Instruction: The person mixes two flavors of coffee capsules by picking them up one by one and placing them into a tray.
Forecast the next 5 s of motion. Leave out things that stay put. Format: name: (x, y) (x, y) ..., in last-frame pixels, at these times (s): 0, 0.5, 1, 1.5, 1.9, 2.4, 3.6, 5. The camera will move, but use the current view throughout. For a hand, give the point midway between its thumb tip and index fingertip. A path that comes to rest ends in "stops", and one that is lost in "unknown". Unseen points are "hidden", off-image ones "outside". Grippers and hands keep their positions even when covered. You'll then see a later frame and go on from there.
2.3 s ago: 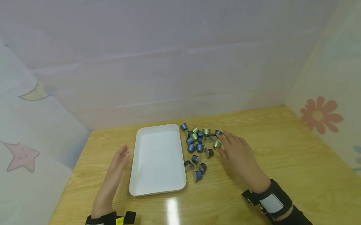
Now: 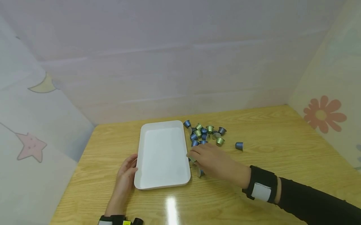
green coffee capsule: (192, 159) (177, 169) (171, 173) (175, 176) (175, 176) (174, 180) stops
right hand: (196, 161) (181, 171) (178, 174) (179, 175) (178, 174) (185, 166) (223, 139) (240, 146)

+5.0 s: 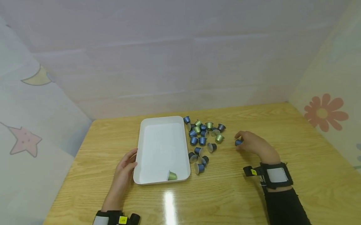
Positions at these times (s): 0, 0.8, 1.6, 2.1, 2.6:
blue coffee capsule: (239, 142) (239, 139) (225, 139) (216, 142) (207, 145)
right hand: (240, 144) (240, 140) (226, 140) (217, 144) (208, 148)

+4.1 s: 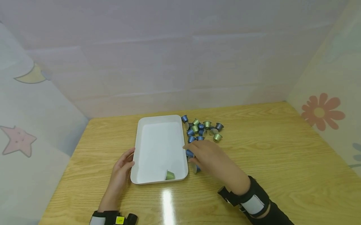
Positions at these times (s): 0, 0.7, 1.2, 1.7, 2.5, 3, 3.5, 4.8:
blue coffee capsule: (190, 154) (178, 167) (175, 173) (176, 173) (177, 172) (177, 172) (180, 170) (180, 170)
right hand: (190, 156) (180, 170) (177, 174) (180, 173) (180, 173) (179, 172) (188, 160) (211, 147)

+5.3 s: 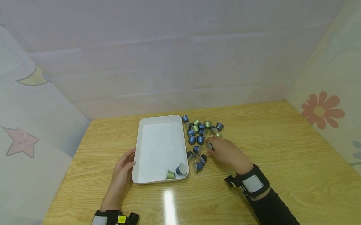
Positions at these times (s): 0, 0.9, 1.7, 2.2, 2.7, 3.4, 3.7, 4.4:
dark gray coffee capsule: (210, 146) (208, 145) (201, 148) (191, 156) (180, 164) (173, 173) (173, 173) (177, 172)
right hand: (211, 148) (210, 146) (203, 150) (193, 157) (184, 164) (176, 173) (176, 173) (179, 170)

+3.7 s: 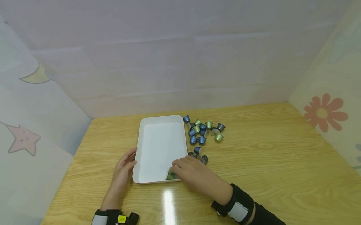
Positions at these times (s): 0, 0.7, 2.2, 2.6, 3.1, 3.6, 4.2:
right hand: (177, 173) (180, 170) (212, 138) (219, 136) (221, 137) (219, 140) (219, 140)

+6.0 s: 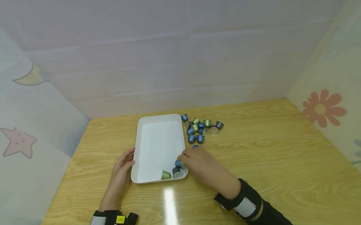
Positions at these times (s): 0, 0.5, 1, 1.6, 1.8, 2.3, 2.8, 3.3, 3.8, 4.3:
blue coffee capsule: (178, 164) hidden hidden (177, 157) (177, 157) (179, 163) stops
green coffee capsule: (183, 164) (177, 170) (176, 172) (182, 172) stops
right hand: (186, 163) (182, 168) (180, 171) (183, 167) (188, 164) (202, 161) (207, 162) stops

